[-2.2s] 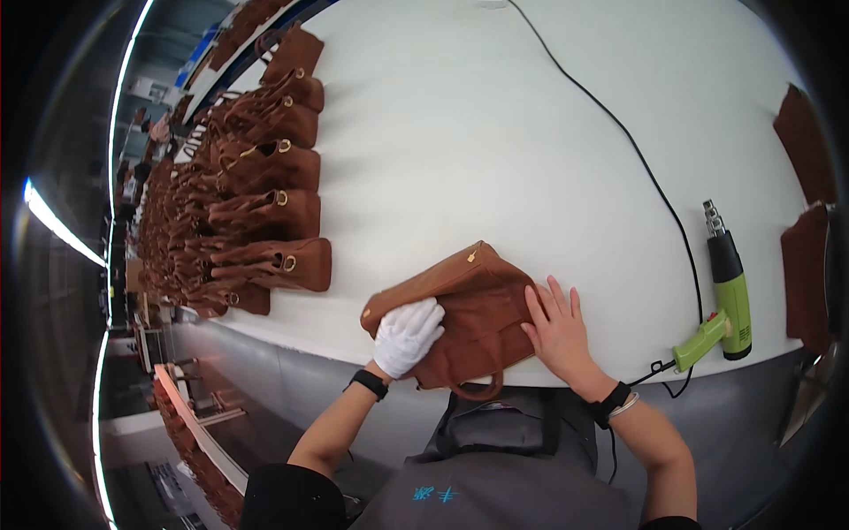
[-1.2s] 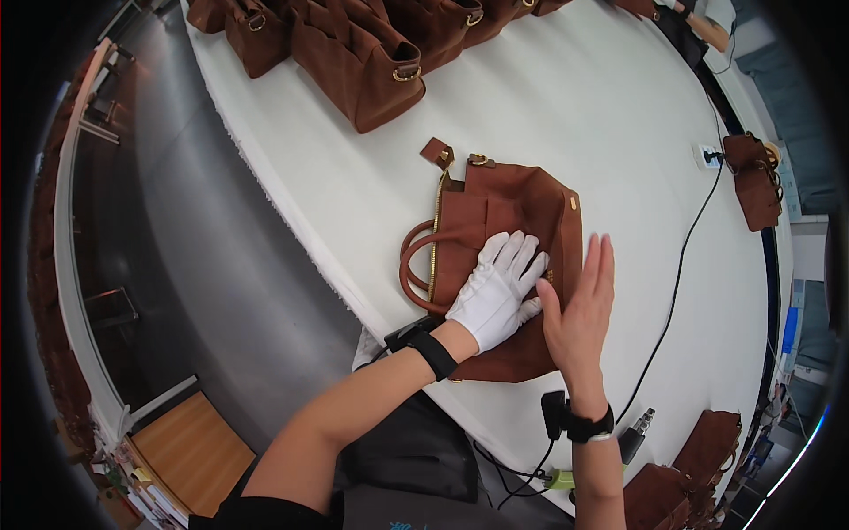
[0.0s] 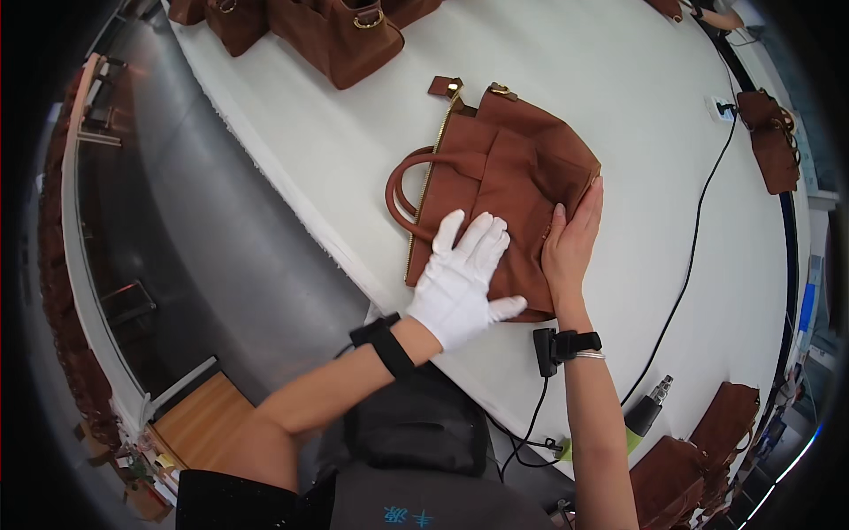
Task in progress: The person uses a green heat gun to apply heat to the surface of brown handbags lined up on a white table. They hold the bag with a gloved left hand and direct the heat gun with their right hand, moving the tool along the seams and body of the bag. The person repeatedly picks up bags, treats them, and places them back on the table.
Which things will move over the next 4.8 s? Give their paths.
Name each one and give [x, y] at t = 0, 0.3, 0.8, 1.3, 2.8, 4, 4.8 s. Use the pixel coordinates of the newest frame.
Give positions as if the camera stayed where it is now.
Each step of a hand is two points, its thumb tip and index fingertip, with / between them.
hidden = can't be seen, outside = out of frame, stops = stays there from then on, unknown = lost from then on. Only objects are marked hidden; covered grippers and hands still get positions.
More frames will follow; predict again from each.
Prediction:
brown leather handbag: [504, 205] [500, 207] [507, 201] [508, 201] [509, 195] [522, 151] [567, 220]
green heat gun: [634, 431] [634, 431] [634, 431] [634, 431] [634, 431] [634, 431] [617, 431]
left hand: [523, 303]/[503, 238] [522, 302]/[490, 237] [519, 323]/[507, 254] [517, 326]/[515, 256] [469, 177]/[473, 164] [458, 24]/[455, 51] [515, 109]/[514, 124]
right hand: [561, 206]/[596, 178] [559, 206]/[594, 179] [580, 213]/[601, 191] [577, 220]/[601, 197] [570, 221]/[594, 197] [594, 268]/[579, 251] [587, 419]/[584, 426]

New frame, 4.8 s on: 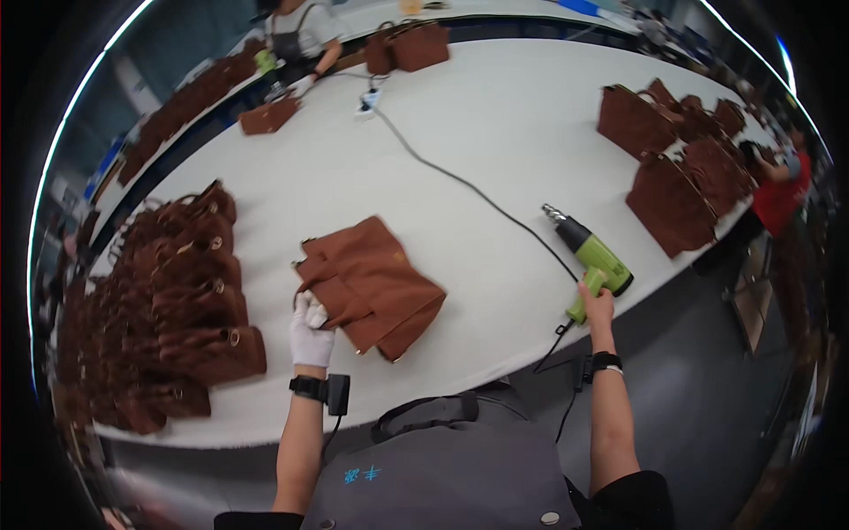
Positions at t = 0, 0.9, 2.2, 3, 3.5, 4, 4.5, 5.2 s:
brown leather handbag: [371, 285] [407, 293] [394, 304] [394, 311] [376, 321] [375, 319] [371, 323] [367, 325]
green heat gun: [594, 257] [679, 176] [501, 314] [488, 316] [474, 313] [489, 302] [478, 313] [469, 284]
left hand: [299, 294]/[304, 300] [394, 354]/[394, 356] [348, 317]/[352, 329] [362, 315]/[343, 312] [335, 309]/[324, 329] [346, 315]/[326, 333] [329, 334]/[328, 357] [405, 319]/[381, 304]
right hand: [580, 286]/[592, 287] [686, 252]/[660, 204] [539, 369]/[534, 355] [522, 368]/[516, 345] [507, 367]/[500, 347] [518, 357]/[513, 336] [509, 362]/[498, 343] [496, 338]/[487, 319]

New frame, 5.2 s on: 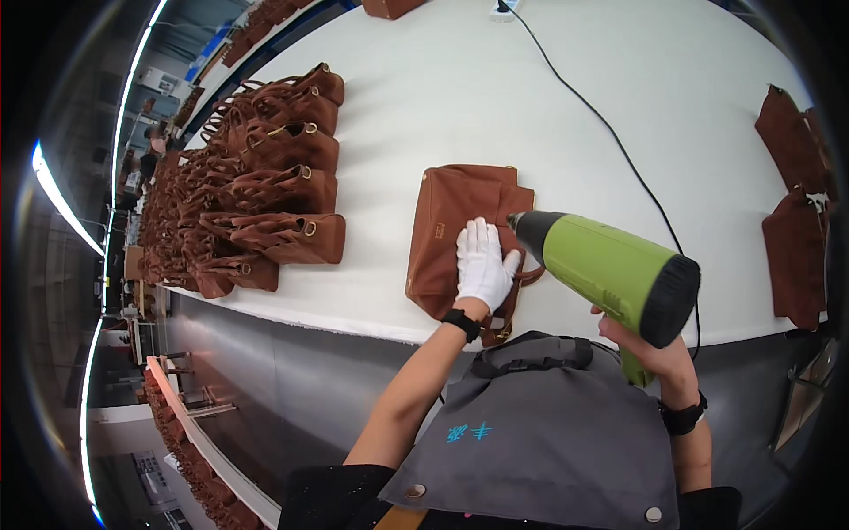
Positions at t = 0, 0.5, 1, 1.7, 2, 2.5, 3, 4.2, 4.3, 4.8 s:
brown leather handbag: [467, 245] [481, 242] [493, 239] [500, 243] [502, 239] [497, 238] [498, 242] [514, 249] [514, 249] [491, 250]
green heat gun: [600, 265] [647, 248] [650, 241] [661, 238] [657, 242] [631, 233] [640, 218] [648, 253] [648, 272] [640, 269]
left hand: [510, 253]/[490, 227] [520, 211]/[509, 188] [566, 255]/[560, 239] [577, 261]/[570, 238] [574, 252]/[562, 223] [584, 287]/[586, 257] [576, 244]/[563, 218] [560, 322]/[564, 293] [518, 299]/[511, 271] [466, 199]/[455, 202]
right hand: [599, 332]/[599, 303] [636, 312]/[637, 283] [639, 306]/[642, 276] [651, 300]/[651, 270] [645, 305]/[649, 275] [625, 290]/[626, 266] [631, 277]/[631, 255] [642, 312]/[643, 287] [650, 331]/[649, 306] [639, 334]/[639, 304]

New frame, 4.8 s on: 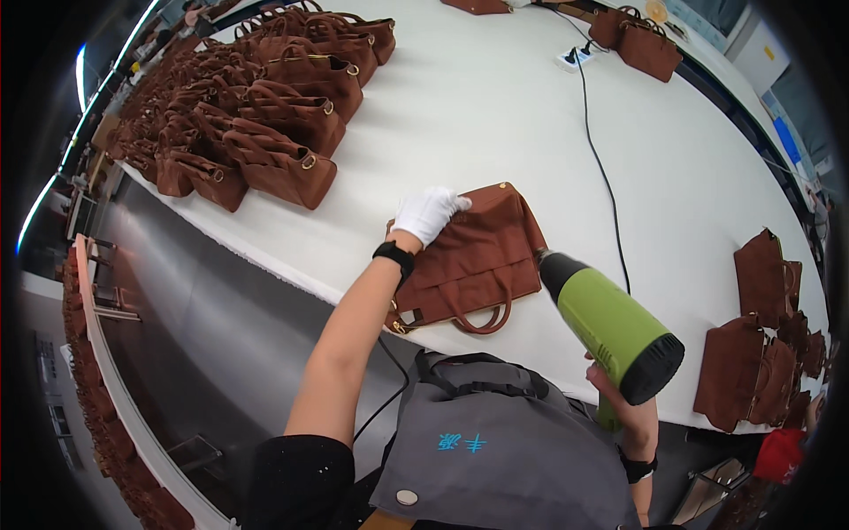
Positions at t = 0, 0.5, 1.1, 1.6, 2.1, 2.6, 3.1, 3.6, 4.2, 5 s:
brown leather handbag: [467, 258] [450, 255] [436, 252] [449, 260] [454, 262] [458, 269] [456, 270] [457, 276] [455, 284] [463, 273]
green heat gun: [606, 321] [600, 316] [590, 330] [568, 338] [597, 329] [617, 322] [561, 354] [597, 330] [524, 357] [646, 332]
left hand: [465, 203]/[452, 202] [413, 221]/[402, 226] [449, 347]/[443, 331] [445, 333]/[449, 311] [485, 264]/[485, 245] [461, 291]/[465, 288] [411, 341]/[405, 325] [457, 359]/[458, 334] [406, 372]/[407, 371] [504, 328]/[507, 317]
right hand: [589, 376]/[596, 350] [579, 369]/[584, 351] [572, 387]/[580, 364] [558, 394]/[565, 371] [579, 386]/[587, 358] [592, 374]/[600, 349] [561, 407]/[562, 388] [592, 389]/[592, 369] [554, 417]/[538, 389] [644, 388]/[639, 363]

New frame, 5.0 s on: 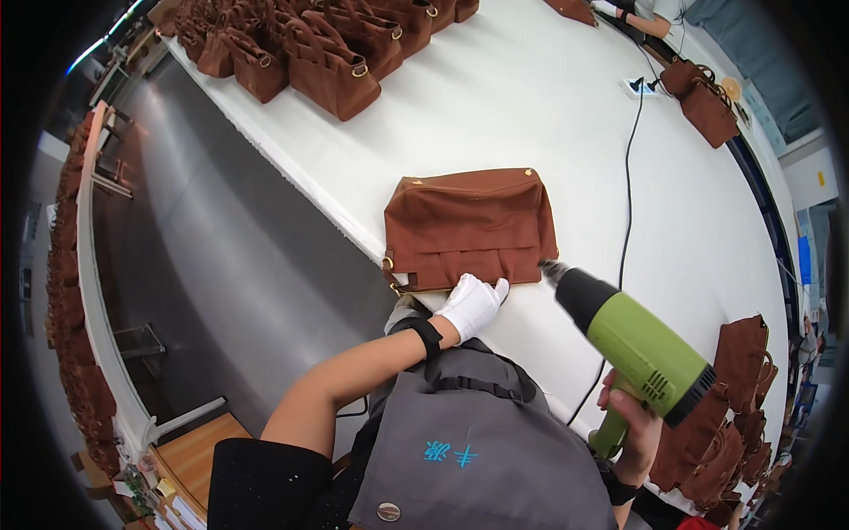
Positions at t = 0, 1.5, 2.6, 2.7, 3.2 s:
brown leather handbag: [470, 229] [412, 197] [452, 214] stops
green heat gun: [634, 342] [586, 351] [505, 319] [490, 310] [536, 277]
left hand: [489, 298]/[495, 289] [323, 122]/[380, 125] [356, 183]/[359, 172] [348, 187]/[350, 175] [413, 238]/[405, 207]
right hand: [617, 397]/[618, 372] [576, 424]/[581, 394] [517, 400]/[523, 359] [514, 396]/[518, 356] [525, 345]/[528, 323]

